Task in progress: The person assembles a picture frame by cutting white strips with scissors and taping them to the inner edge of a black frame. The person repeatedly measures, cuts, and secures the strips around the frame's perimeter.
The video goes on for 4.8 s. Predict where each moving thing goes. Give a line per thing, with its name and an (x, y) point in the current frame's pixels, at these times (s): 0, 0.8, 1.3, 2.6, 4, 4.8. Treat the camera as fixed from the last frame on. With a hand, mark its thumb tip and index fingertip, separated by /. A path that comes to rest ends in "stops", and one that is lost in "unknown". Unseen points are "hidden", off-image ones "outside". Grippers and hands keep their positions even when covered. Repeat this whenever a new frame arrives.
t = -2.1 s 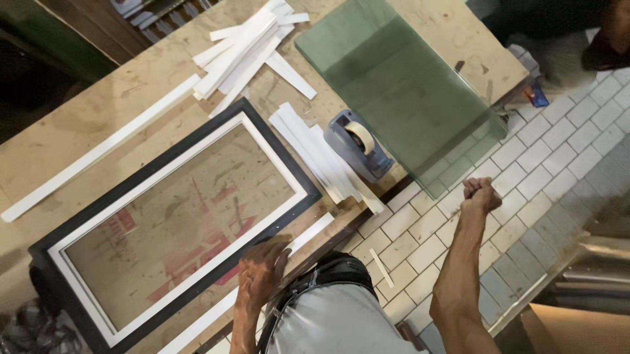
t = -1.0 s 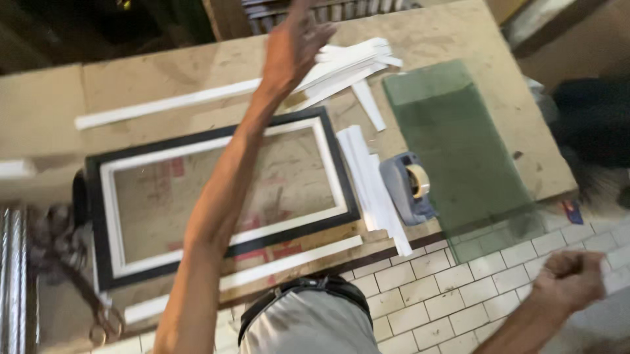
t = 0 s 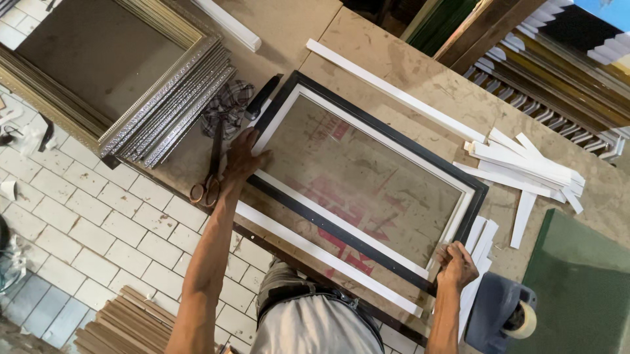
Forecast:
clear glass pane: (354, 187) (352, 180) (351, 183) (353, 174) stops
checked cloth rag: (226, 108) (226, 108) (226, 108) (357, 175) (335, 157) (356, 239)
left hand: (277, 151)/(258, 125) (258, 138)/(255, 136) (256, 142)/(250, 133) (334, 185)/(341, 170) (249, 147)/(248, 148) (245, 134)/(248, 130)
right hand: (452, 244)/(459, 239) (449, 252)/(456, 242) (425, 286)/(439, 273) (360, 171)/(357, 160) (325, 148)/(338, 122) (335, 240)/(349, 216)

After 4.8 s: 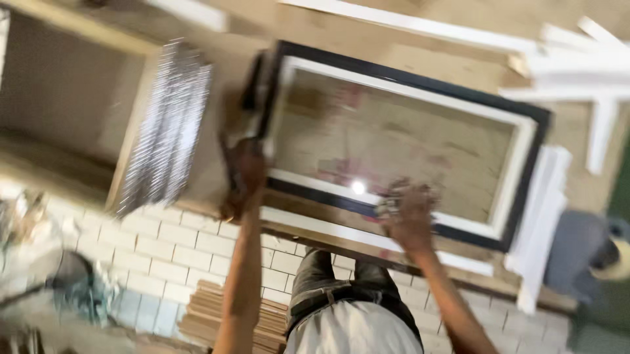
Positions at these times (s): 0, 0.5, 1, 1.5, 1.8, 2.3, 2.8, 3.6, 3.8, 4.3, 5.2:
checked cloth rag: (404, 204) (217, 107) (206, 128) stops
long white strip: (372, 239) (372, 239) (372, 239) (353, 242) (354, 242) (362, 244) (370, 259) (383, 208) (388, 180) (394, 100) (403, 93)
left hand: (253, 134)/(254, 129) (230, 175)/(217, 170) (230, 171)/(222, 166) (336, 246)/(340, 228) (339, 246)/(345, 233) (344, 246)/(350, 235) (353, 257)/(351, 253) (290, 189)/(287, 187) (271, 150)/(271, 150) (285, 70)/(271, 64) (344, 207)/(347, 202)
right hand: (382, 214)/(392, 187) (195, 107)/(204, 70) (342, 182)/(347, 166) (471, 282)/(481, 268) (463, 278)/(469, 262) (469, 284)/(475, 270) (485, 285)/(479, 288) (516, 225)/(511, 230) (521, 205)/(516, 208) (517, 130)/(518, 141) (468, 266)/(475, 255)

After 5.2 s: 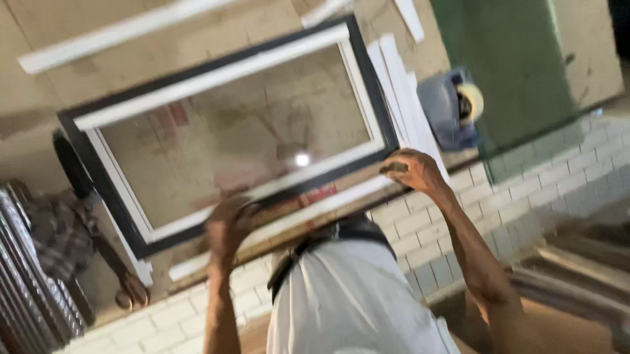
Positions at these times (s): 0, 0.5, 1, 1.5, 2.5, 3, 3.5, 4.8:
long white strip: (283, 224) (289, 223) (307, 227) (274, 189) (268, 191) stops
left hand: (250, 207)/(248, 200) (290, 230)/(288, 215) (290, 232)/(288, 228) (169, 238)/(167, 227) (167, 241)/(157, 247) (150, 202)/(141, 201) (140, 117)/(101, 105) (143, 111)/(103, 106)
right hand: (386, 176)/(386, 163) (393, 186)/(388, 172) (406, 189)/(405, 183) (407, 142)/(401, 137) (381, 145)/(384, 138) (377, 121)/(378, 108) (326, 66)/(328, 40) (412, 112)/(427, 92)

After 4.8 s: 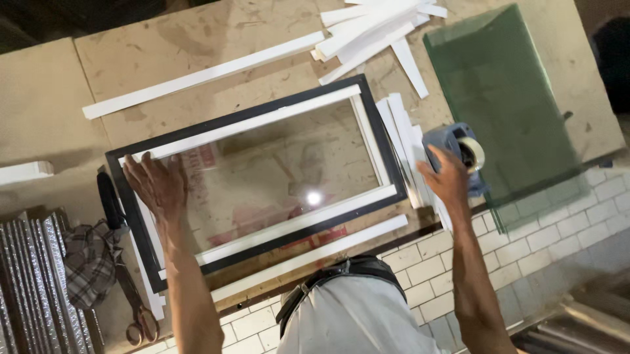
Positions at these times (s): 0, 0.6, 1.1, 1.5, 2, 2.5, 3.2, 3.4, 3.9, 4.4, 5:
short white strip: hidden hidden (428, 169) (423, 145) (382, 135) (371, 143) stops
left hand: (177, 156)/(144, 150) (314, 215)/(313, 207) (387, 234)/(385, 226) (419, 201)/(408, 191) (380, 176)/(378, 179) (370, 146)/(363, 112) (377, 150)/(367, 112) (376, 151)/(366, 113) (388, 155)/(384, 126) (389, 186)/(384, 166) (398, 198)/(394, 180)
right hand: (418, 164)/(432, 147) (431, 225)/(443, 212) (442, 211)/(442, 209) (423, 217)/(426, 213) (384, 200)/(384, 197) (387, 193)/(387, 188) (415, 202)/(415, 197) (423, 208)/(429, 199) (417, 212)/(425, 206) (415, 213)/(423, 207) (420, 209)/(424, 211)

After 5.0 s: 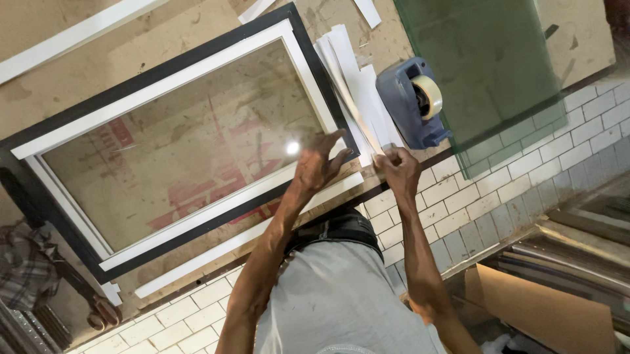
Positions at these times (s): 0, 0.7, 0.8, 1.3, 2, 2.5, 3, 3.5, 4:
short white strip: (351, 103) (297, 85) (300, 94) (304, 101) (310, 103) (309, 97) (307, 92) (252, 191) (250, 246)
left hand: (349, 151)/(344, 131) (306, 123)/(291, 109) (292, 109)/(273, 85) (293, 71)/(276, 33) (309, 100)/(278, 31) (314, 102)/(281, 34) (317, 103)/(291, 36) (303, 203)/(303, 202) (303, 215)/(303, 211)
right hand: (380, 158)/(385, 160) (332, 159)/(331, 152) (330, 159)/(329, 153) (340, 156)/(338, 149) (345, 169)/(339, 155) (343, 168)/(345, 149) (332, 150)/(337, 147) (339, 194)/(338, 185) (378, 148)/(383, 136)

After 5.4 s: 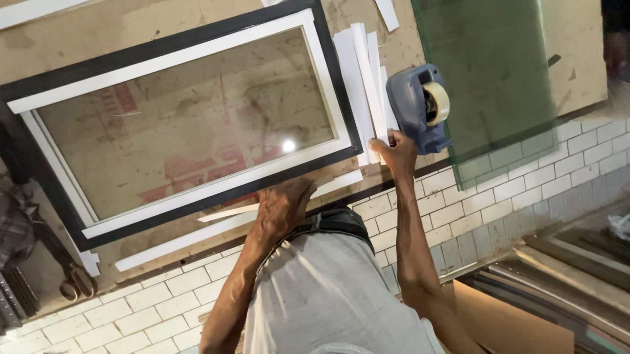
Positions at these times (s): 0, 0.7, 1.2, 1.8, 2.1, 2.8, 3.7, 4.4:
short white strip: (261, 205) (260, 206) (261, 208) (253, 211) (252, 213) (260, 189) hidden hidden
bunch of short white strips: (371, 88) (374, 89) (377, 90) (366, 87) (368, 87) (301, 168) (283, 112) (274, 93)
left hand: (313, 187)/(309, 185) (313, 187)/(310, 184) (311, 191)/(308, 186) (302, 193)/(300, 189) (301, 195)/(299, 189) (327, 181)/(326, 168) (290, 113)/(296, 93) (290, 97)/(290, 92)
right hand: (373, 142)/(379, 140) (368, 144)/(380, 136) (369, 141)/(382, 128) (370, 139)/(379, 134) (368, 137)/(375, 133) (358, 183)/(350, 163) (281, 116)/(266, 80) (250, 92)/(244, 77)

